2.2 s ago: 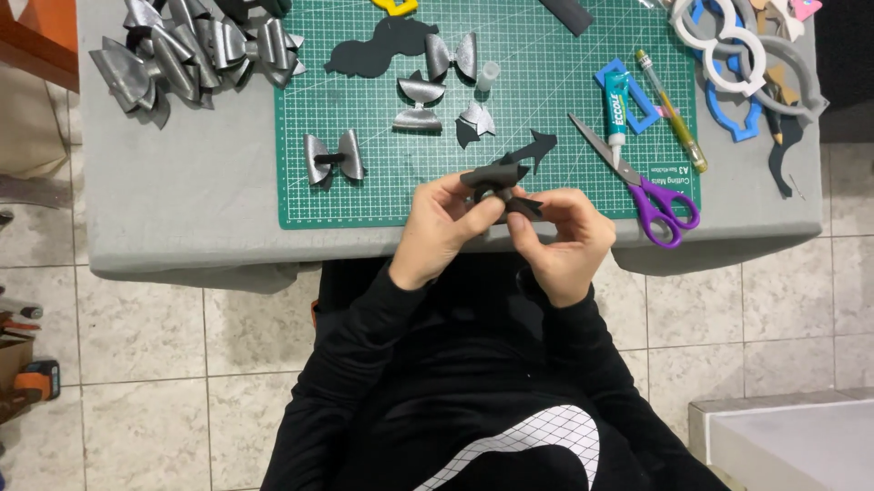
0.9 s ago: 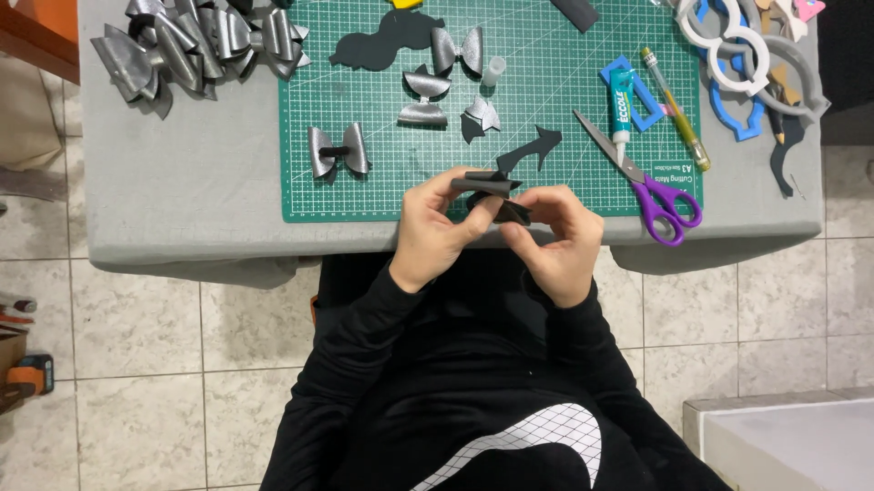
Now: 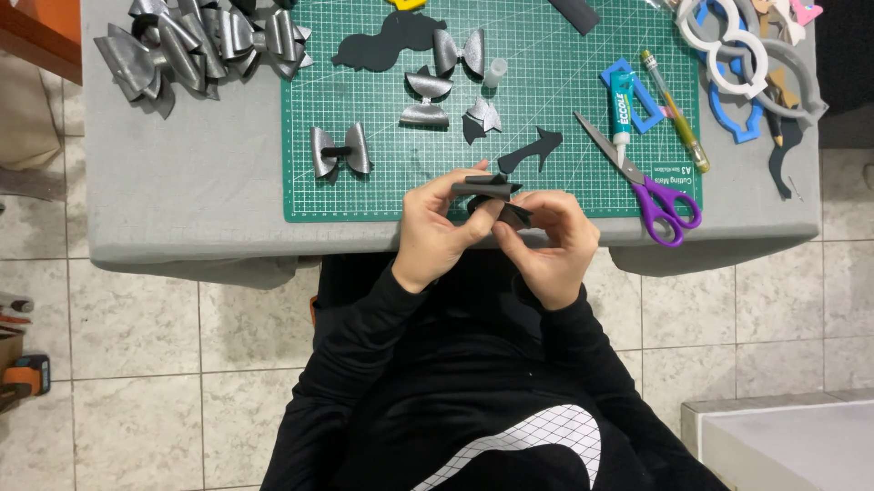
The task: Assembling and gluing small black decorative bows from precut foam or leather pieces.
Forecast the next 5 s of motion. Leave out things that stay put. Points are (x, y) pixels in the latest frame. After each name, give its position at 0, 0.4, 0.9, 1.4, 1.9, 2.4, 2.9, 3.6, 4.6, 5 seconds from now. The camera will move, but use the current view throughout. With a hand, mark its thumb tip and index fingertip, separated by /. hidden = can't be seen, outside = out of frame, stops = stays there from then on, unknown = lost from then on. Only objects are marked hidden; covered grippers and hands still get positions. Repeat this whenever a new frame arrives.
silver and black bow: (496, 199) (500, 196) (513, 186) (504, 190) (501, 184) (241, 139) (195, 144) stops
silver and black bow: (340, 151) (340, 151) (340, 151) (340, 151) (340, 151) (340, 151) (340, 151) (405, 157) stops
narrow black and silver strip: hidden hidden (475, 205) (475, 205) (475, 205) (475, 205) (475, 205) (508, 176) (534, 239) (524, 222)
teal glue tube: (621, 108) (621, 108) (621, 108) (621, 108) (621, 108) (621, 108) (621, 108) (621, 108) (621, 108) (631, 85)
left hand: (497, 206)/(500, 185) (502, 210)/(504, 188) (477, 195)/(451, 158) (480, 192)/(478, 149) (482, 188)/(479, 138) (235, 156)/(205, 124) (245, 150)/(193, 108) (425, 194)/(385, 146) (534, 236)/(537, 237) (526, 211)/(533, 208)
right hand: (496, 223)/(525, 198) (504, 219)/(531, 200) (520, 199)/(549, 190) (532, 197)/(542, 198) (523, 194)/(541, 151) (514, 196)/(533, 161) (559, 154)/(567, 140) (521, 192)/(520, 179) (612, 114)/(648, 87) (645, 104)/(656, 92)

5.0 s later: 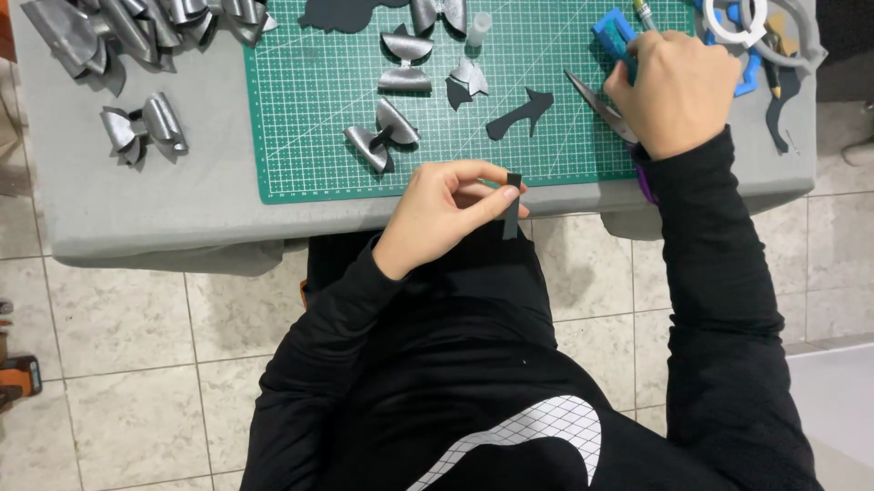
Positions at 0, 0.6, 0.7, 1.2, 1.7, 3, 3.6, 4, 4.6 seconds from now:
teal glue tube: (621, 52) (632, 161) (624, 163) (593, 172) (583, 176) (588, 174) (592, 174) (596, 174) (611, 80)
left hand: (514, 192)/(521, 189) (501, 183)/(511, 184) (504, 187)/(510, 186) (501, 191)/(508, 188) (501, 193)/(508, 190) (505, 196)/(510, 192) (505, 197)/(510, 191) (505, 197)/(510, 191) (496, 202)/(496, 186)
right hand: (635, 72)/(647, 59) (699, 149)/(682, 147) (688, 152)/(669, 148) (645, 168)/(633, 166) (633, 174)/(626, 164) (635, 170)/(632, 162) (640, 171)/(637, 163) (646, 170)/(643, 162) (613, 64)/(626, 45)

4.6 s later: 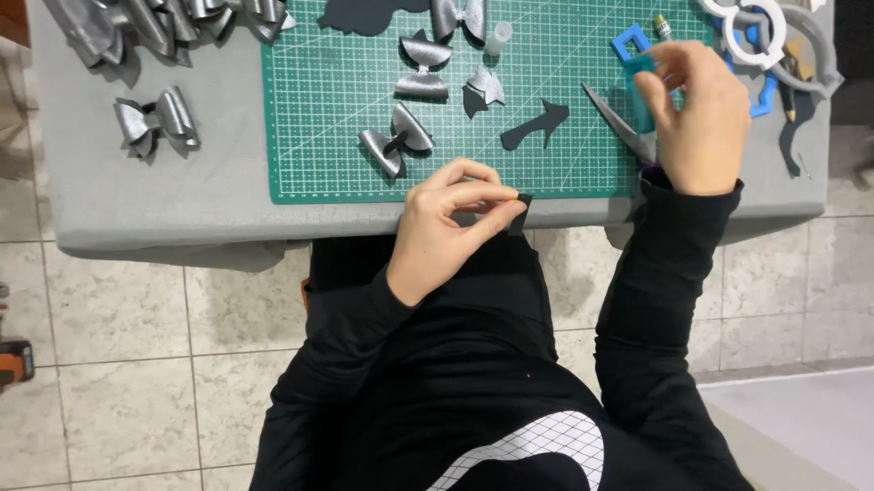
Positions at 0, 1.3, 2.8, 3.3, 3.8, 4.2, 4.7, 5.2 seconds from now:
silver and black bow: (396, 140) (402, 135) (507, 170) (516, 165) (524, 165) stops
narrow black and silver strip: (520, 214) (485, 175) (538, 132) (576, 159) (557, 175) stops
left hand: (518, 209)/(519, 192) (406, 169)/(380, 132) (506, 171)/(504, 155) (499, 178)/(513, 161) (506, 182)/(511, 155) (508, 183)/(511, 159) (513, 179)/(515, 156) (511, 173)/(513, 155)
right hand: (643, 75)/(658, 56) (503, 194)/(506, 179) (539, 156)/(556, 136) (585, 167)/(606, 161) (547, 177)/(585, 151) (538, 173)/(582, 149) stops

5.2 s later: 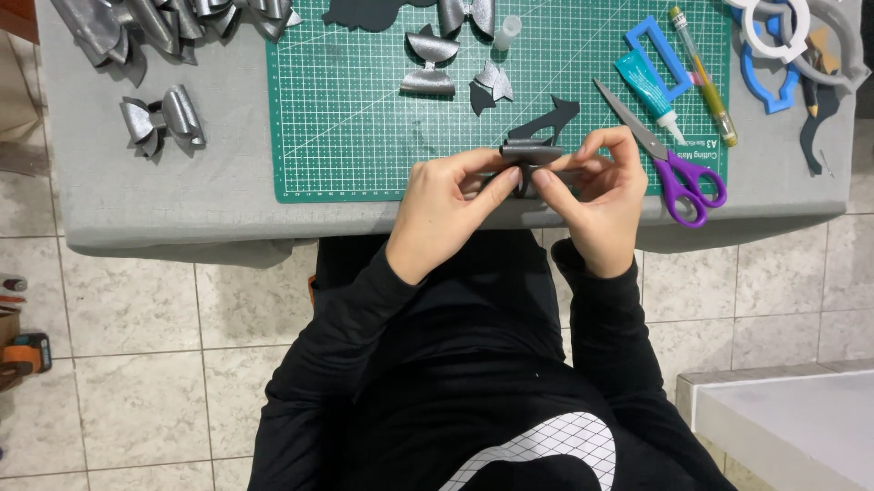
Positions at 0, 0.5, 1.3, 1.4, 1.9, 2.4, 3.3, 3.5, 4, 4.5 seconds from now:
silver and black bow: (529, 168) (530, 163) (541, 189) (542, 192) (538, 187) (547, 190) (549, 267) (547, 265) (564, 281) (562, 227)
narrow black and silver strip: (557, 173) hidden hidden hidden hidden hidden (526, 266) (521, 268) (560, 281) hidden
left hand: (515, 176)/(517, 157) (514, 170)/(513, 144) (519, 188)/(528, 168) (523, 193)/(533, 172) (521, 194)/(522, 166) (524, 191)/(527, 169) (521, 259)/(530, 265) (530, 253)/(515, 271) (540, 274)/(554, 278) (540, 237)/(547, 215)
right hand: (539, 173)/(583, 153) (540, 172)/(584, 154) (551, 183)/(574, 163) (545, 187)/(567, 169) (546, 179)/(558, 160) (553, 201)/(552, 175) (556, 257)/(554, 256) (548, 257)/(551, 264) (565, 271)/(576, 272) (568, 221)/(606, 187)

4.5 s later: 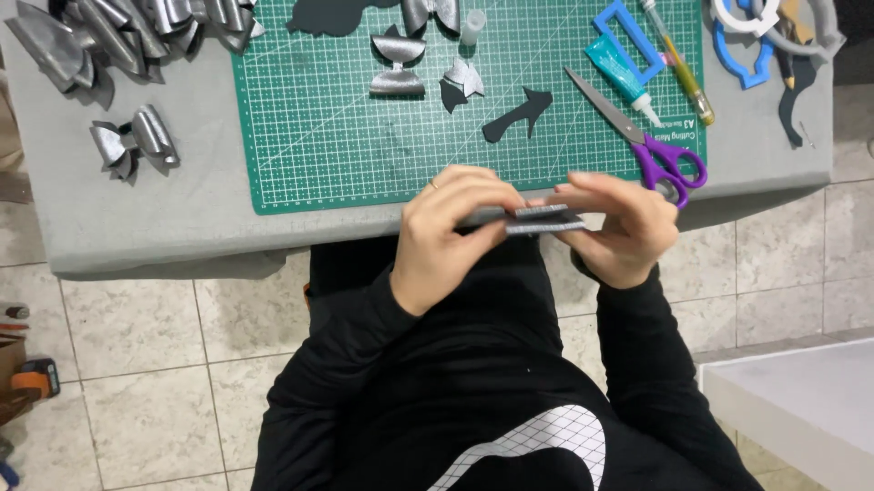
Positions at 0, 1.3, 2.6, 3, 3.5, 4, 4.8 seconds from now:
silver and black bow: (537, 220) (521, 164) (517, 178) (514, 179) (512, 170) (509, 173) (503, 172)
purple-handled scissors: (642, 142) (642, 142) (642, 142) (642, 142) (642, 142) (642, 142) (655, 185)
left hand: (516, 231)/(519, 209) (508, 213)/(507, 176) (498, 184)/(488, 168) (500, 192)/(507, 173) (501, 185)/(498, 174) stops
right hand: (545, 212)/(577, 176) (520, 181)/(571, 151) (519, 187)/(555, 130) (523, 183)/(564, 148) (524, 179)/(562, 150) (524, 184)/(560, 153) (628, 223)/(647, 179)

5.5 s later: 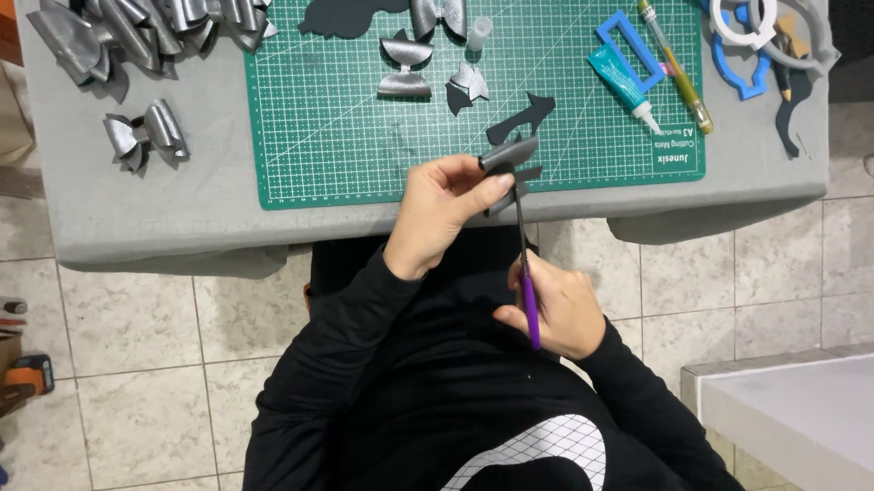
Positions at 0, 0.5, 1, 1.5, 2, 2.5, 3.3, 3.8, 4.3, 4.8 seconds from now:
silver and black bow: (508, 172) (515, 180) (511, 180) (491, 177) (498, 179) (502, 193) (497, 183) (497, 187) (502, 189) (505, 184)
purple-handled scissors: (526, 266) (527, 232) (532, 229) (616, 148) (617, 146) (617, 146) (617, 146) (617, 146) (617, 146) (620, 157)
left hand: (504, 181)/(498, 180) (518, 192)/(510, 197) (511, 191)/(501, 196) (486, 188)/(490, 171) (493, 197)/(497, 178) (485, 206)/(483, 194) (492, 201)/(491, 187) (492, 204)/(496, 189) (495, 204)/(498, 186) (498, 198)/(503, 186)
right hand: (491, 313)/(517, 281) (486, 283)/(507, 249) (491, 272)/(521, 265) (630, 197)/(633, 163) (518, 189)/(521, 170) (511, 208)/(520, 196) (513, 196)/(519, 182) (511, 194)/(519, 185) (571, 167)/(587, 155) (641, 201)/(645, 153)

